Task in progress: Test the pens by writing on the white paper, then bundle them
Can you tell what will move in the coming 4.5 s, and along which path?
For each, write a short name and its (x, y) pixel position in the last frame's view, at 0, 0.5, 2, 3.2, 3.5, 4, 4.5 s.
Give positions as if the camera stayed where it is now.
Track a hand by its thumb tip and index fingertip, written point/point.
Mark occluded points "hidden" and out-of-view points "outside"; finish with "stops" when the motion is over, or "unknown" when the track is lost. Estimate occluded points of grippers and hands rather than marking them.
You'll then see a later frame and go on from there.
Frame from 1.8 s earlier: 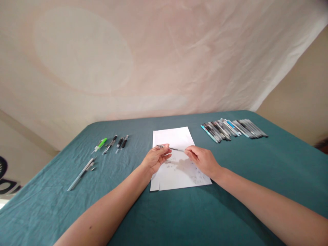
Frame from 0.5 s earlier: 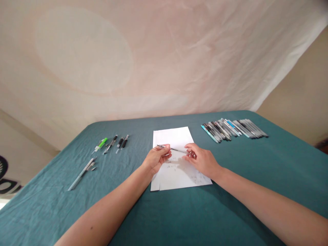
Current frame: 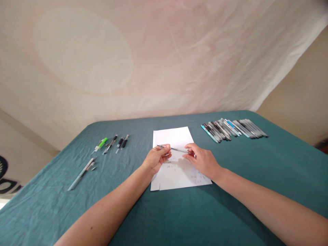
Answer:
clear grey click pen: (175, 150) (175, 149) (154, 151) (157, 159) (157, 157) (163, 153) (183, 171)
left hand: (170, 147)/(168, 146) (169, 146)/(168, 146) (146, 130)/(145, 145) (153, 136)/(148, 147) (153, 136)/(149, 148) (165, 144)/(160, 159) (191, 174)/(184, 182)
right hand: (186, 155)/(186, 151) (187, 154)/(187, 154) (185, 155)/(185, 162) (185, 155)/(185, 162) (185, 155)/(185, 162) (185, 155)/(186, 162) (180, 174)/(175, 167)

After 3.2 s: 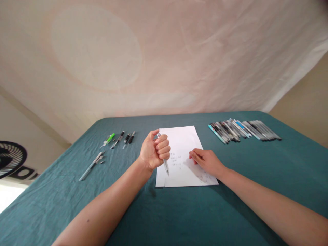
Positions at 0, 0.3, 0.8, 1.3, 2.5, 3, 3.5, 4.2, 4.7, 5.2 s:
clear grey click pen: (163, 155) (164, 154) (170, 149) (190, 169) (202, 164) (204, 157) (195, 169) (195, 168) (195, 169) (196, 158)
left hand: (160, 133)/(156, 144) (161, 133)/(156, 144) (173, 141)/(168, 155) (199, 172)/(191, 179) unknown
right hand: (191, 154)/(191, 160) (192, 154)/(191, 160) (191, 154)/(192, 161) (187, 172)/(182, 165) (188, 165)/(188, 164) (189, 159)/(189, 160) (186, 165)/(184, 164) (186, 166)/(184, 164) (186, 166)/(184, 165) (191, 156)/(187, 148)

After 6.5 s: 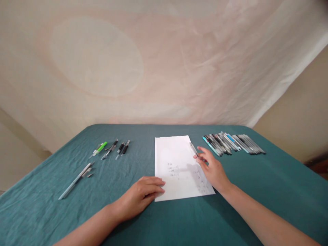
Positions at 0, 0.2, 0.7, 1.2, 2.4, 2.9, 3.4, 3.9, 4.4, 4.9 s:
clear grey click pen: (198, 154) (206, 162) (201, 163) (205, 150) (207, 145) (206, 144) (206, 142) (208, 144) stops
left hand: (158, 194)/(167, 193) (159, 200)/(167, 194) (158, 198)/(165, 197) (157, 196)/(164, 195) (158, 195)/(164, 195) (157, 195)/(164, 196) (158, 195)/(164, 195) (158, 194)/(164, 194) (158, 195)/(164, 195) (150, 178)/(154, 173)
right hand: (199, 160)/(197, 149) (206, 158)/(199, 160) (202, 168)/(206, 167) (210, 157)/(213, 156) (214, 152)/(217, 153) (215, 154)/(217, 156) (210, 146)/(208, 145) (224, 145)/(218, 151) (221, 146)/(217, 151) (192, 163)/(186, 158)

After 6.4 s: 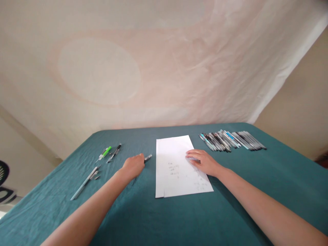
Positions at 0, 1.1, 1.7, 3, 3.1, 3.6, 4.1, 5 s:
black pen grip section: (143, 159) (167, 172) (168, 169) (158, 154) (158, 154) (159, 155) (160, 155) (169, 162)
black and clear pen barrel: (147, 159) (171, 178) (173, 181) stops
thin black ink refill: hidden hidden hidden (176, 158) (174, 163) (173, 165) (172, 164) (175, 168)
left hand: (141, 162)/(142, 162) (167, 175)/(166, 174) (166, 173)/(167, 172) (157, 153)/(160, 152) (157, 153)/(160, 152) (158, 155)/(160, 153) (162, 155)/(163, 154) (174, 167)/(175, 164)
right hand: (192, 161)/(186, 157) (180, 179)/(177, 176) (181, 179)/(179, 177) (183, 167)/(189, 175) (182, 171)/(188, 179) (182, 173)/(187, 180) (182, 172)/(186, 179) (179, 176)/(182, 183)

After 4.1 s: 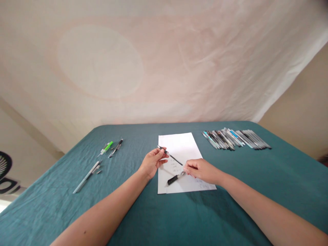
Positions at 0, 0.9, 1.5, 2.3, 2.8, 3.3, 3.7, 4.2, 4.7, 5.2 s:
black pen grip section: (163, 150) (173, 158) (168, 154) (162, 151) (162, 152) (160, 151) (161, 151) (165, 152) (166, 155) (169, 157)
black and clear pen barrel: (176, 178) (176, 178) (175, 178) (186, 161) (183, 168) (181, 166) (181, 166) (187, 164) (184, 161) (186, 163)
thin black ink refill: (175, 160) (178, 165) (174, 161) (167, 155) (167, 155) (165, 154) (166, 155) (171, 156) hidden hidden
left hand: (164, 151)/(166, 150) (178, 163)/(178, 161) (169, 154)/(170, 153) (160, 150)/(162, 149) (162, 150)/(163, 150) (159, 150)/(160, 149) (161, 150)/(161, 149) (166, 152)/(165, 153) (167, 154)/(166, 157) (170, 156)/(169, 158)
right hand: (185, 169)/(189, 176) (182, 172)/(185, 180) (180, 175)/(184, 179) (190, 165)/(188, 162) (188, 170)/(186, 168) (184, 170)/(183, 170) (184, 171)/(183, 170) (185, 167)/(185, 165) stops

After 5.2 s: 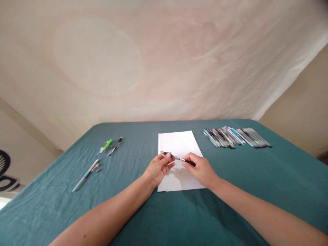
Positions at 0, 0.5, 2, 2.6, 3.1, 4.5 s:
black pen grip section: (169, 155) (168, 156) (171, 153) (170, 154) (171, 154) (197, 161)
black and clear pen barrel: (187, 161) (185, 161) (185, 171) (186, 170) (184, 163) (200, 146)
left hand: (170, 155)/(169, 156) (171, 155)/(170, 157) (171, 154)/(171, 148) (171, 154)/(173, 148) (168, 151)/(170, 150) (182, 172)/(187, 166)
right hand: (184, 164)/(182, 162) (184, 164)/(184, 164) (180, 165)/(182, 169) (181, 163)/(181, 170) (181, 166)/(184, 168) (202, 139)/(200, 143)

